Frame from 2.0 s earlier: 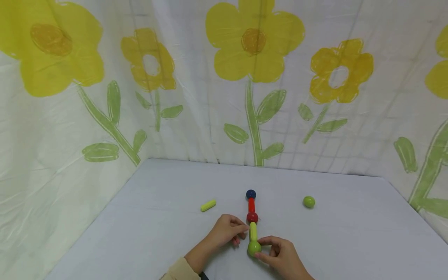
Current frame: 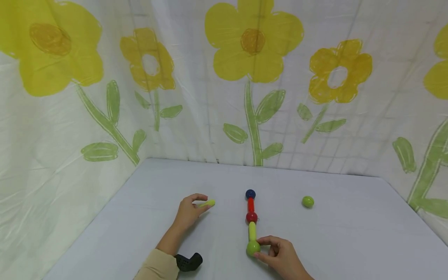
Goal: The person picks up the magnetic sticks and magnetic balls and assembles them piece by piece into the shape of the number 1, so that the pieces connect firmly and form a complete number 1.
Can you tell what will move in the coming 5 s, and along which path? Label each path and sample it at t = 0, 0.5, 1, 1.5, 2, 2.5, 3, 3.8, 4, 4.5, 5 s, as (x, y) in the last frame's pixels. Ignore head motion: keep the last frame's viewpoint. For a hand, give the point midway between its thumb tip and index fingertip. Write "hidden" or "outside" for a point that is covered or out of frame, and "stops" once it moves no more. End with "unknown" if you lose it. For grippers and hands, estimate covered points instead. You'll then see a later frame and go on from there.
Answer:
chain of magnetic balls and sticks: (251, 219) (251, 218) (251, 218) (251, 218) (251, 218) (252, 217) (251, 214) (251, 210) (251, 208) (251, 203) (251, 199)
yellow-green magnetic stick: (208, 205) (208, 205) (208, 205) (208, 205) (208, 203) (212, 203) (216, 208) (225, 215) (227, 216) (231, 220) (237, 225)
left hand: (206, 203) (205, 205) (205, 207) (205, 206) (206, 204) (209, 205) (214, 209) (223, 215) (224, 216) (229, 221) (235, 226)
right hand: (252, 249) (252, 248) (251, 248) (251, 248) (251, 248) (251, 247) (250, 244) (250, 238) (250, 235) (250, 228) (250, 222)

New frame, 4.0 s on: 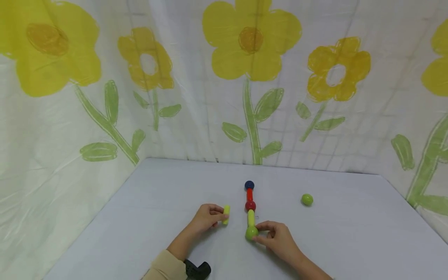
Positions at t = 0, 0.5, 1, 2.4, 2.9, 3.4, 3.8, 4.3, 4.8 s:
chain of magnetic balls and sticks: (251, 207) (250, 202) (250, 197) stops
yellow-green magnetic stick: (226, 215) (230, 219) (236, 224) (244, 230) (246, 232) (247, 232) (251, 234) stops
left hand: (223, 215) (228, 219) (235, 224) (242, 230) (245, 233) (247, 233) stops
right hand: (250, 233) (250, 226) (250, 221) (249, 220) (250, 219) (250, 218) (250, 218) (250, 218) (254, 213)

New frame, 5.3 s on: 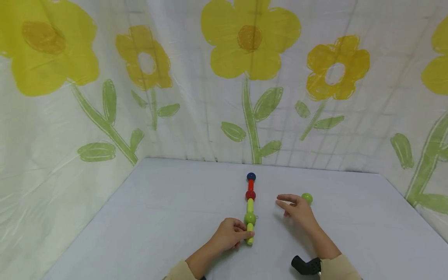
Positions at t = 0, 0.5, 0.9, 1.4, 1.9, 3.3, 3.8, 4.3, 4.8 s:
green magnetic ball: (307, 198) (307, 198) (307, 198) (306, 199) (306, 199) (302, 200) (298, 203) (288, 212) (284, 217)
right hand: (275, 199) (294, 190) (305, 189) (306, 195) (305, 197) (301, 200) (296, 203) (285, 212) (282, 216)

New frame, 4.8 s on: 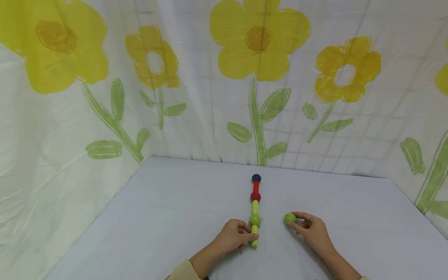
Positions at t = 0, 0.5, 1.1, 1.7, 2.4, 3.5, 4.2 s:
green magnetic ball: (290, 219) (285, 223) (279, 229) (275, 235) (268, 245) (258, 254) (255, 254)
right hand: (288, 219) (282, 224) (275, 230) (272, 236) (264, 245) (256, 254) (252, 254)

